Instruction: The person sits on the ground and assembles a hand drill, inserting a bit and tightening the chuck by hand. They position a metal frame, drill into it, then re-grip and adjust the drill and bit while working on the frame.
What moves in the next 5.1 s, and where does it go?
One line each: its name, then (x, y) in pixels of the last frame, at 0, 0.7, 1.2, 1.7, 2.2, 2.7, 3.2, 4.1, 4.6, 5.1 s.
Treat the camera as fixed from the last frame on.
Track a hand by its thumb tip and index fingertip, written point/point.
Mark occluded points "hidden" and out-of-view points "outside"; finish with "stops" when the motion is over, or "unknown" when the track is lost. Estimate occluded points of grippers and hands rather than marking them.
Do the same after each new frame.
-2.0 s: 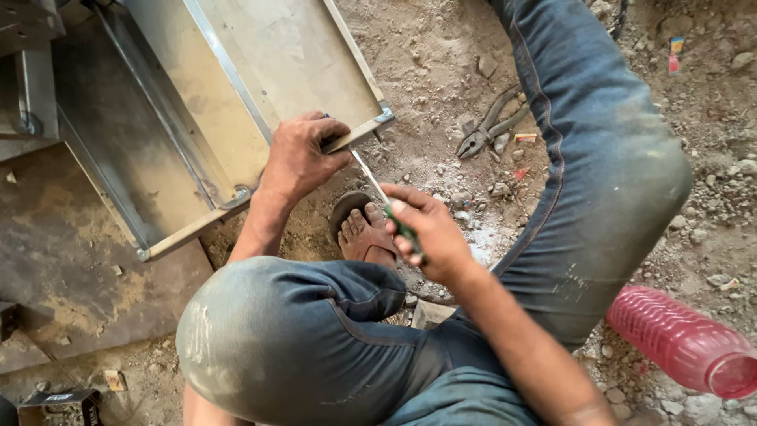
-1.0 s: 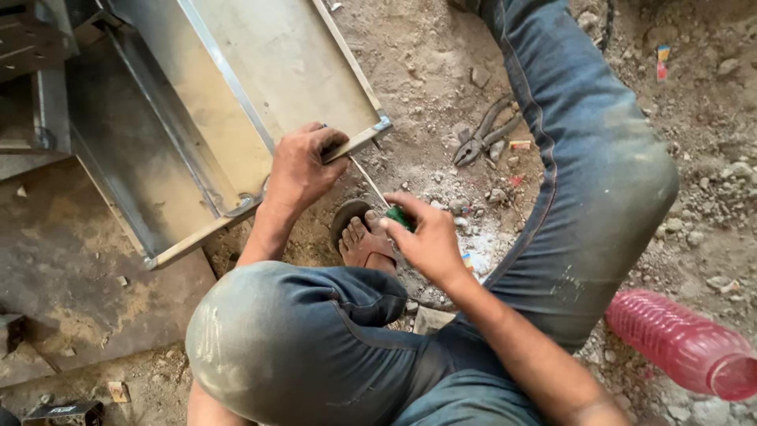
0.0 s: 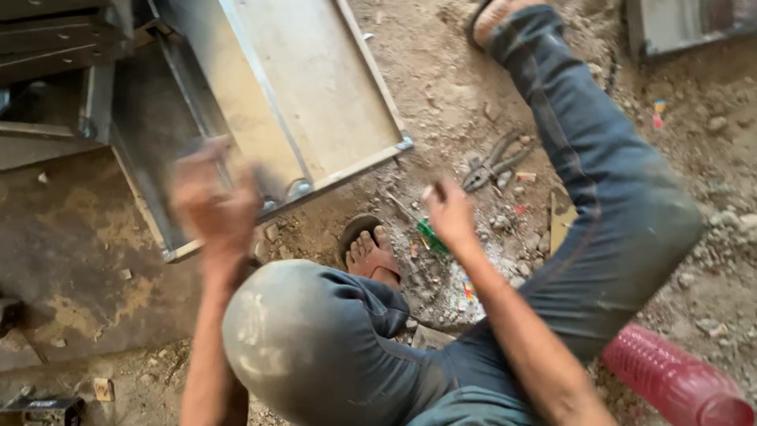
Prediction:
steel door panel with lock box: (242, 101) (242, 85) (319, 96) (348, 102) (389, 119) (517, 87) outside outside outside outside
left hand: (245, 162)/(226, 145) (157, 185)/(168, 195) (238, 218)/(244, 222) (266, 246)/(263, 244) (303, 271)/(300, 267) (371, 211)/(369, 210) outside/(520, 19) (480, 74)/(458, 72) (255, 203)/(255, 207) outside
right hand: (414, 170)/(425, 156) (361, 67)/(373, 86) (468, 110)/(484, 119) (502, 164)/(513, 170) (543, 221)/(553, 217) (635, 245)/(646, 243) outside outside outside (632, 168)/(636, 164)

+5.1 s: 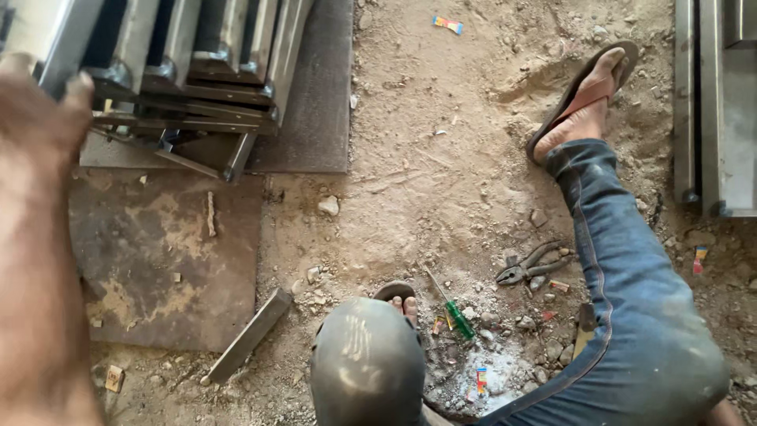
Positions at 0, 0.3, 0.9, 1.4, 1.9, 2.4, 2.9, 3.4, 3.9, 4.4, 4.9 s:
steel door panel with lock box and keys: (41, 30) (68, 22) (289, 131) (329, 108) (327, 114) (386, 252) stops
small metal door handle: hidden hidden hidden hidden hidden (433, 233) (398, 207) (418, 253) (457, 331) (457, 364) (458, 366)
T-handle tap wrench (hand drill): hidden hidden hidden hidden hidden hidden (616, 397) (593, 390) outside (492, 407) (483, 419)
left hand: (88, 58)/(37, 55) (122, 92)/(82, 79) (399, 206)/(382, 176) (339, 198)/(329, 153) (349, 220)/(337, 181) (423, 223)/(435, 216) (392, 213)/(397, 207) (427, 234)/(436, 235) (448, 338)/(466, 314) (434, 343)/(468, 358) (430, 343)/(463, 360)
right hand: (667, 304)/(671, 300) (673, 342)/(690, 334) (521, 208)/(513, 187) (465, 177)/(482, 159) (456, 166)/(465, 158) (467, 240)/(463, 234) (650, 369)/(653, 362) (584, 378)/(605, 370) outside/(746, 423) outside/(488, 388) outside/(475, 393)

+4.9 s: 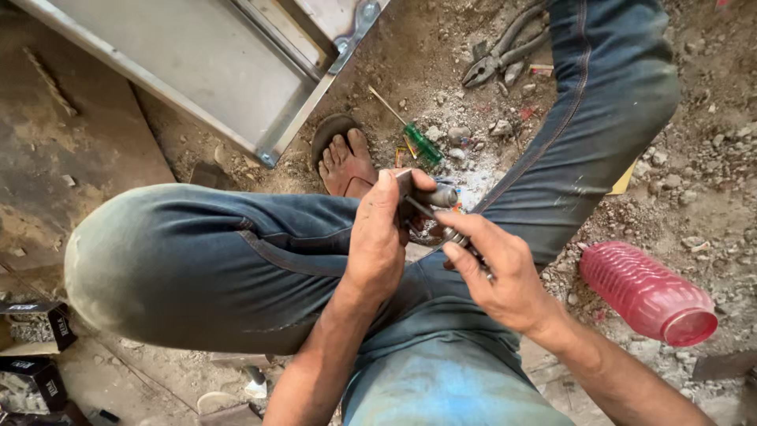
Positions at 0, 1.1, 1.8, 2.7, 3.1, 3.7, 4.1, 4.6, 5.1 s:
small metal door handle: (420, 193) (406, 201) (423, 207) (422, 208) (416, 201) (403, 211) (423, 231) (438, 221) (416, 224)
T-handle tap wrench (hand drill): (455, 238) (444, 224) (447, 244) (450, 245) (437, 218) (451, 239) (438, 239) (461, 265) (444, 231)
left hand: (382, 175)/(426, 185) (395, 189)/(404, 197) (425, 194)/(424, 195) (419, 193)/(421, 196) (420, 186)/(418, 187) (408, 186)/(407, 205) (422, 199)/(426, 205) (437, 210)/(445, 220) (403, 172)/(420, 211)
right hand: (450, 248)/(443, 215) (468, 252)/(459, 198) (460, 252)/(439, 248) (450, 249)/(434, 244) (443, 237)/(440, 216) (486, 215)/(464, 194) (447, 257)/(437, 230) (464, 262)/(447, 264) (480, 267)/(457, 218)

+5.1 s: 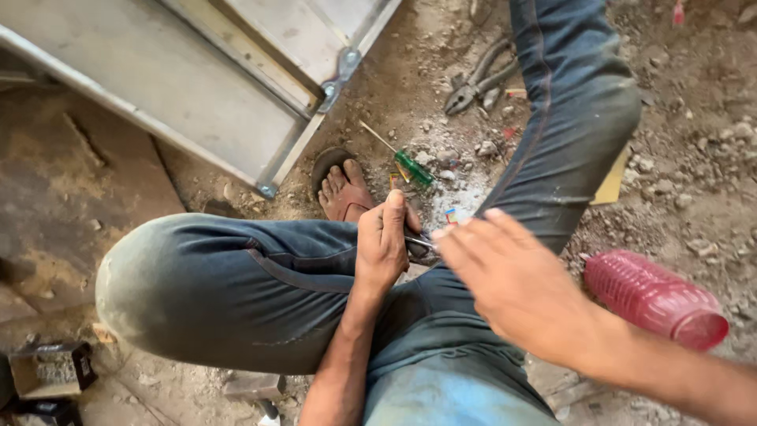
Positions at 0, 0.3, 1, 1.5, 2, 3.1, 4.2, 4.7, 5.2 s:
small metal door handle: (410, 243) (416, 247) (400, 235) (411, 250) (396, 222) (411, 121) (389, 122) (372, 120) (392, 131)
T-handle tap wrench (hand drill): (434, 246) (430, 256) (434, 240) (440, 265) (415, 226) (429, 136) (413, 132) (405, 132) (426, 152)
left hand: (394, 195)/(415, 231) (401, 208)/(415, 236) (382, 189)/(403, 222) (405, 225)/(408, 242) (380, 179)/(385, 204) (399, 70)/(395, 100) (374, 78)/(383, 111) (352, 75)/(366, 110) (376, 89)/(379, 113)
right hand: (470, 278)/(442, 232) (444, 275)/(438, 257) (465, 241)/(444, 211) (434, 283)/(432, 274) (458, 220)/(431, 198) (445, 156)/(436, 128) (437, 154)/(433, 117) (434, 140)/(419, 116) (432, 142)/(429, 122)

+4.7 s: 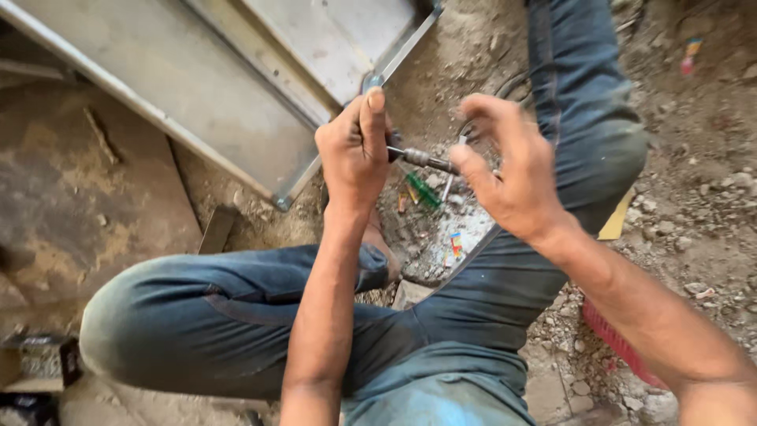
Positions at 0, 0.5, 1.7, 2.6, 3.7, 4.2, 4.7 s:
small metal door handle: (390, 143) (410, 155) (397, 140) (405, 146) (401, 141) (400, 154) (399, 166)
T-handle tap wrench (hand drill): (423, 159) (439, 177) (427, 155) (436, 162) (437, 167) (442, 180) (433, 187)
left hand: (376, 99)/(385, 132) (399, 115)/(397, 136) (399, 97)/(390, 115) (414, 103)/(399, 128) (364, 99)/(413, 128) (374, 122)/(414, 143) (390, 134)/(412, 150)
right hand: (451, 169)/(438, 144) (446, 168)/(444, 148) (451, 176)/(454, 151) (462, 187)/(470, 164) (456, 202)/(474, 162) (479, 195)/(488, 172) (475, 188)/(470, 192)

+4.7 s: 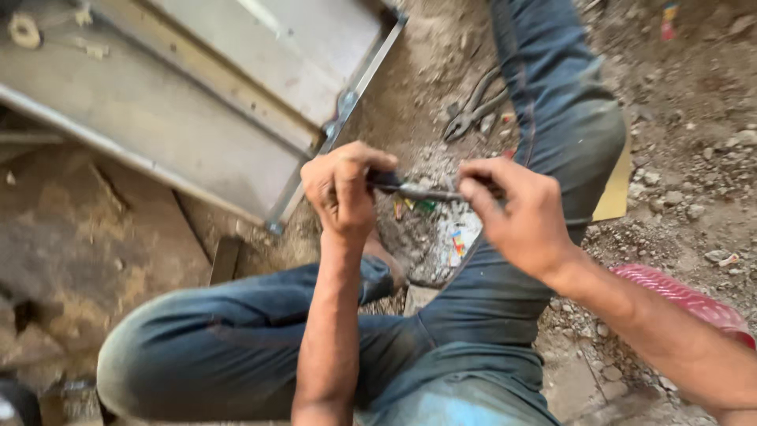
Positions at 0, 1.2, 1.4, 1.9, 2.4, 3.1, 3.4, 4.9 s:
small metal door handle: (378, 179) (380, 170) (368, 159) (386, 173) (383, 169) (388, 174) (371, 159) (390, 178)
T-handle tap wrench (hand drill): (421, 192) (420, 175) (412, 165) (424, 187) (420, 184) (431, 187) (412, 175) (428, 192)
left hand: (362, 150)/(390, 161) (350, 146)/(381, 155) (335, 130)/(375, 146) (359, 134)/(388, 153) (359, 137)/(388, 152) (360, 142)/(397, 156) (339, 129)/(384, 145) (366, 140)/(394, 156)
right hand: (462, 187)/(459, 192) (444, 143)/(428, 162) (446, 150)/(434, 144) (453, 156)/(438, 166) (454, 163)/(437, 178) (456, 182)/(438, 197) (446, 196)/(453, 175) (444, 180)/(431, 183)

